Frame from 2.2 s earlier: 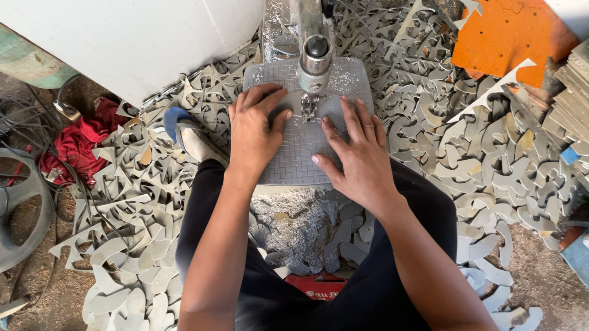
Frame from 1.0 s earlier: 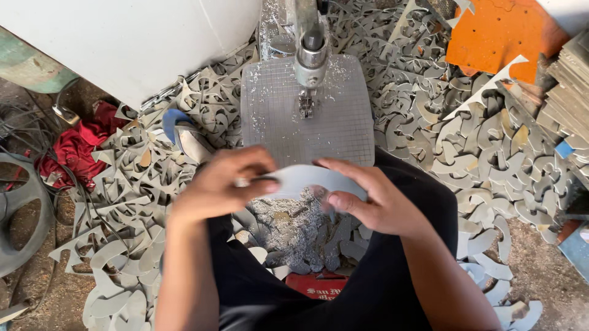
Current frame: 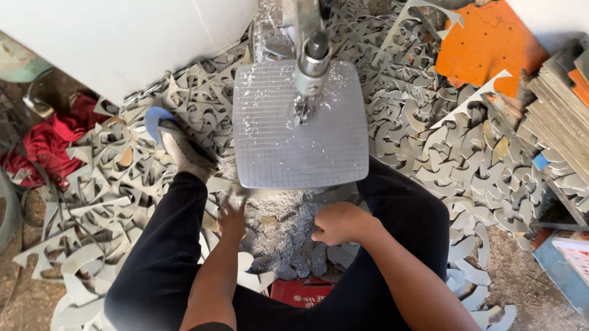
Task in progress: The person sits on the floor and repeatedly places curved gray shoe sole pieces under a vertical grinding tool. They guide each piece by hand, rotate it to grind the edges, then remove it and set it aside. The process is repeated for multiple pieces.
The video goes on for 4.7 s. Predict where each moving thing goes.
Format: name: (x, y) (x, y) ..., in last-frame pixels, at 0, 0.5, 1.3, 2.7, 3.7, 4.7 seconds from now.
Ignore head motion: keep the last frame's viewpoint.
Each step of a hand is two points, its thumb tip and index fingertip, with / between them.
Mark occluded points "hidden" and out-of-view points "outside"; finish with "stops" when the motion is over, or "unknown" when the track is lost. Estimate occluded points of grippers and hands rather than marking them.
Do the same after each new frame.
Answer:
curved gray sole piece: hidden (263, 253) (323, 155) (316, 154) (313, 144) (311, 142)
left hand: (242, 216)/(245, 188) (269, 242)/(265, 229) (287, 160)/(282, 151) (297, 167)/(292, 149) (296, 155)/(291, 136) (319, 158)/(284, 119)
right hand: (316, 239)/(334, 234) (314, 239)/(331, 233) (353, 157)/(353, 149) (334, 183)/(336, 158) (335, 164)/(334, 141) (326, 162)/(334, 151)

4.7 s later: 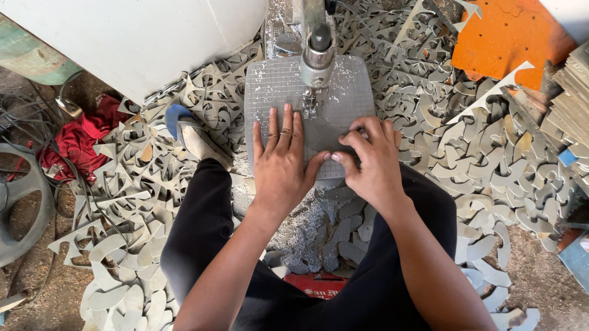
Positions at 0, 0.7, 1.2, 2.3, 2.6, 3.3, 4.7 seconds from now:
curved gray sole piece: (319, 136) (318, 133) (317, 133) (317, 128) (315, 125) (311, 124) (316, 128)
left hand: (327, 152)/(294, 113) (320, 146)/(293, 105) (319, 143)/(295, 102) (311, 134)/(299, 89) (308, 132)/(294, 78) (304, 124)/(282, 78) (326, 159)/(294, 111)
right hand: (335, 156)/(343, 145) (331, 157)/(346, 131) (333, 157)/(349, 139) (321, 151)/(343, 137) (318, 150)/(340, 138) (307, 144)/(329, 139) (339, 125)/(326, 99)

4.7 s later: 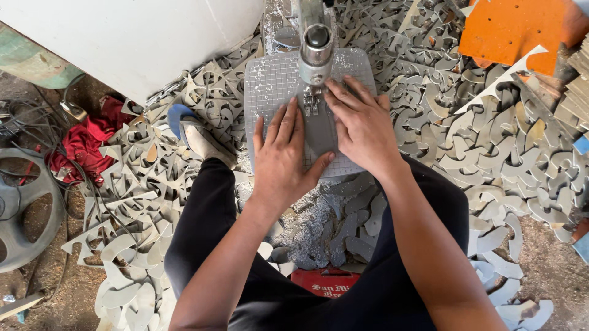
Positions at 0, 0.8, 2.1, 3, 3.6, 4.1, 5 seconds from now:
curved gray sole piece: (318, 124) (308, 118) (307, 104) (313, 100) (312, 96) (308, 76) (241, 62)
left hand: (329, 156)/(296, 108) (307, 159)/(289, 107) (283, 137)/(286, 116) (289, 120)/(288, 99) (290, 108)/(286, 88) (283, 91)/(275, 77) (239, 111)/(241, 117)
right hand: (343, 121)/(328, 94) (345, 122)/(334, 97) (341, 130)/(337, 106) (339, 138)/(336, 114) (337, 139)/(331, 118) (338, 133)/(337, 113) (388, 118)/(387, 106)

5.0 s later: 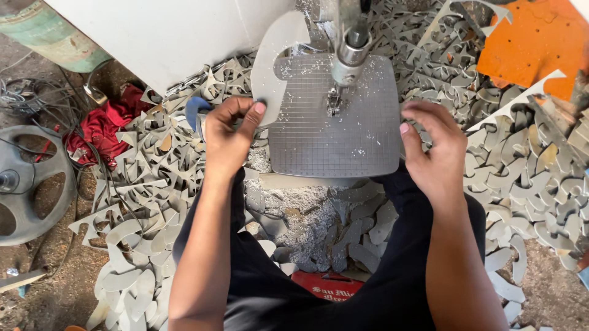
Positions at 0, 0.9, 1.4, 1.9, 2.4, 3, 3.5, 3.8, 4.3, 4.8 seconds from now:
curved gray sole piece: hidden hidden hidden hidden (297, 237) (332, 146) (347, 171) (382, 145) (353, 145) (345, 130)
left hand: (261, 107)/(262, 113) (350, 236)/(342, 232) (279, 200)/(280, 180) (278, 223)/(284, 204) (313, 221)/(314, 220) (320, 147)/(316, 136) (323, 155)/(328, 142) (372, 197)/(362, 159) (326, 170)/(330, 156) (317, 147)/(317, 136)
right hand: (407, 126)/(407, 114) (488, 134)/(477, 139) (401, 138)/(400, 141) (395, 138)/(393, 138) (392, 136)/(392, 135) (376, 157)/(361, 144) (368, 176)/(367, 165) (390, 157)/(392, 155) (378, 161)/(386, 142) (363, 143)/(374, 133)

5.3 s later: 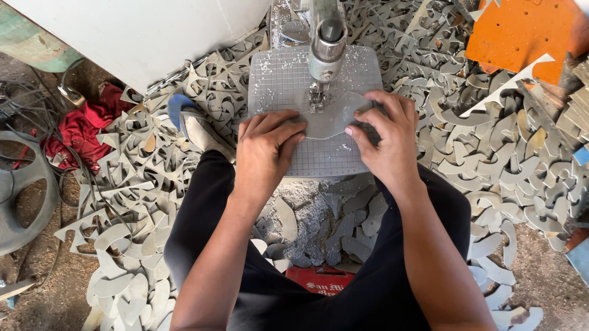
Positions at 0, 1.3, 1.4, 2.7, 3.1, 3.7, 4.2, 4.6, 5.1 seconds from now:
left hand: (302, 137)/(303, 126) (300, 130)/(302, 119) (300, 129)/(301, 118) (292, 114)/(276, 91) (308, 130)/(281, 104) (327, 130)/(287, 90) (326, 130)/(290, 84) (320, 128)/(296, 76) (315, 119)/(301, 76)
right hand: (350, 131)/(359, 121) (345, 128)/(359, 120) (345, 129)/(358, 121) (341, 136)/(354, 103) (340, 136)/(355, 103) (333, 141)/(354, 113) (339, 147)/(355, 119) (329, 149)/(351, 126) (317, 149)/(344, 133)

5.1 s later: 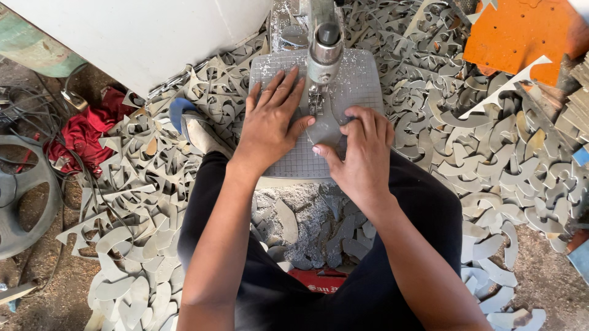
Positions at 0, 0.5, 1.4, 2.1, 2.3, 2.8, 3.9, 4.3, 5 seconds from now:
curved gray sole piece: (318, 120) (318, 122) (318, 119) (318, 106) (318, 104) (319, 98) (324, 91) (324, 88) (326, 84)
left hand: (314, 121)/(301, 79) (314, 134)/(300, 92) (328, 153)/(298, 107) (316, 141)/(302, 99) (315, 139)/(302, 97) (314, 136)/(300, 99) (309, 127)/(299, 95) (309, 122)/(299, 92) (308, 116)/(306, 93)
right hand: (317, 150)/(343, 134) (312, 147)/(340, 130) (343, 135)/(339, 105) (336, 132)/(330, 108) (336, 132)/(331, 107) (336, 132)/(332, 105) (335, 130)/(332, 103) (334, 128)/(334, 102) (333, 125)/(334, 98)

